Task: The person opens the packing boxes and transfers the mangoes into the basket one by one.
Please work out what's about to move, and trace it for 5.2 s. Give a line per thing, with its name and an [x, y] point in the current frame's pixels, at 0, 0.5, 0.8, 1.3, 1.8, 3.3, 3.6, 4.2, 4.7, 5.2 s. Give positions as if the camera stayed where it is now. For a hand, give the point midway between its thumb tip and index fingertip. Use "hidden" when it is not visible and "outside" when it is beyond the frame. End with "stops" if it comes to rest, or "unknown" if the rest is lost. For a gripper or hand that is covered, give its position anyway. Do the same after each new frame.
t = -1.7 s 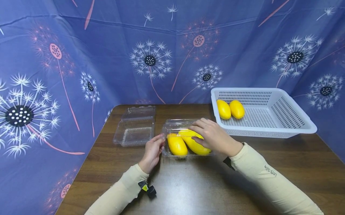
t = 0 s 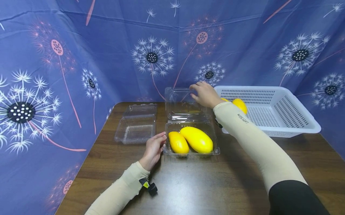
right hand: [194, 92] [196, 95] [196, 97] [197, 98] [197, 95] [198, 127] [198, 129] stops

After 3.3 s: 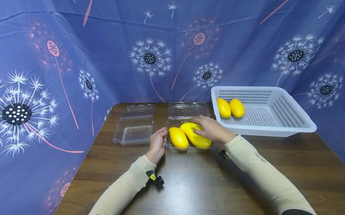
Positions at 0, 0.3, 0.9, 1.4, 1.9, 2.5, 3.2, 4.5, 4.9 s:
large yellow mango: [196, 136] [196, 135] [196, 134] [196, 134] [196, 134] [195, 134] [195, 131] [198, 123] [201, 119]
right hand: [196, 127] [196, 130] [197, 130] [195, 130] [196, 131] [195, 133] [195, 129] [198, 119] [201, 116]

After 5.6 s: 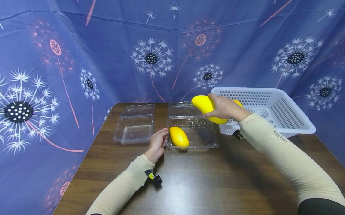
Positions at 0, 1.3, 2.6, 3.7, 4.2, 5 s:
large yellow mango: [210, 109] [233, 101] [252, 105] [251, 112] stops
right hand: [210, 106] [234, 96] [255, 102] [256, 110] [256, 108] [256, 104]

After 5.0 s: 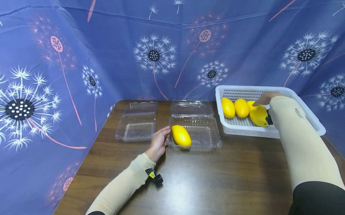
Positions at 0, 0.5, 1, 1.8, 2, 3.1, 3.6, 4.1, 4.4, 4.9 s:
right hand: [262, 104] [257, 101] [244, 99] [229, 99] [225, 101] [200, 117] [192, 123] [187, 131] [183, 135] [181, 134]

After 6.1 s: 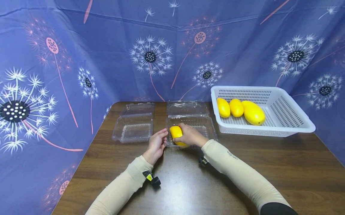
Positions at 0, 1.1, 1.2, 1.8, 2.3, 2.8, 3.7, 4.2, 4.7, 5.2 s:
small yellow mango: [179, 136] [184, 132] [184, 131] [186, 128] [190, 125] [193, 121] [201, 113] [207, 110] [215, 106] [223, 104]
right hand: [179, 133] [183, 130] [183, 129] [186, 126] [189, 122] [192, 117] [201, 109] [207, 106] [214, 101] [223, 100]

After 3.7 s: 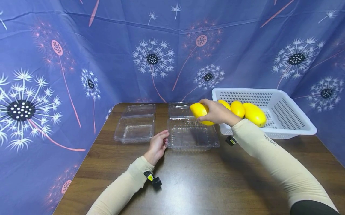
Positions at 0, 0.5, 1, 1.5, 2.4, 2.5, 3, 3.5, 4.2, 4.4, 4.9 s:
small yellow mango: [203, 114] [208, 111] [216, 107] [224, 106] [233, 114] [233, 116] [232, 120] stops
right hand: [203, 110] [209, 107] [215, 103] [224, 101] [233, 111] [233, 114] [232, 119] stops

